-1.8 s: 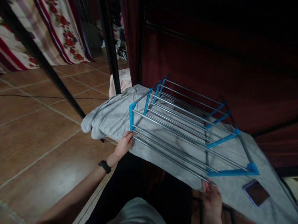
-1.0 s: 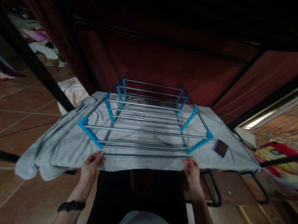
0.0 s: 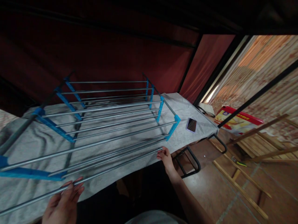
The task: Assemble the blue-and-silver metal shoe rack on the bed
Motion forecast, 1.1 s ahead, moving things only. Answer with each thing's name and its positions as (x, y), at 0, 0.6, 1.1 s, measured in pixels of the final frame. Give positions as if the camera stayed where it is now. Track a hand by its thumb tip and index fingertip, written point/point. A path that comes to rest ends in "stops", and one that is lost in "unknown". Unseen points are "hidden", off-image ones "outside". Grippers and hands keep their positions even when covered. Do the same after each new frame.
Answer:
silver metal rod: (109, 169) (92, 173) (140, 164)
left hand: (74, 184)/(75, 186) (119, 184)/(119, 172) (116, 184)/(122, 172)
right hand: (159, 153)/(162, 149) (131, 192)/(132, 188) (152, 157)/(151, 157)

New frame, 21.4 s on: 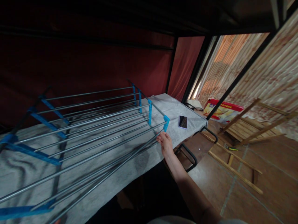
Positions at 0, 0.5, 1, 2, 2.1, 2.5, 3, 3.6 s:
silver metal rod: (122, 164) (118, 166) (107, 169) (105, 168) (104, 168) (105, 165) (105, 165) (109, 169)
right hand: (161, 132)/(162, 134) (161, 132)/(162, 134) (158, 137)/(159, 138) (107, 164)/(107, 163) (107, 164)/(107, 163) (107, 163)/(105, 162) (107, 162)/(106, 162) (107, 165)/(107, 165)

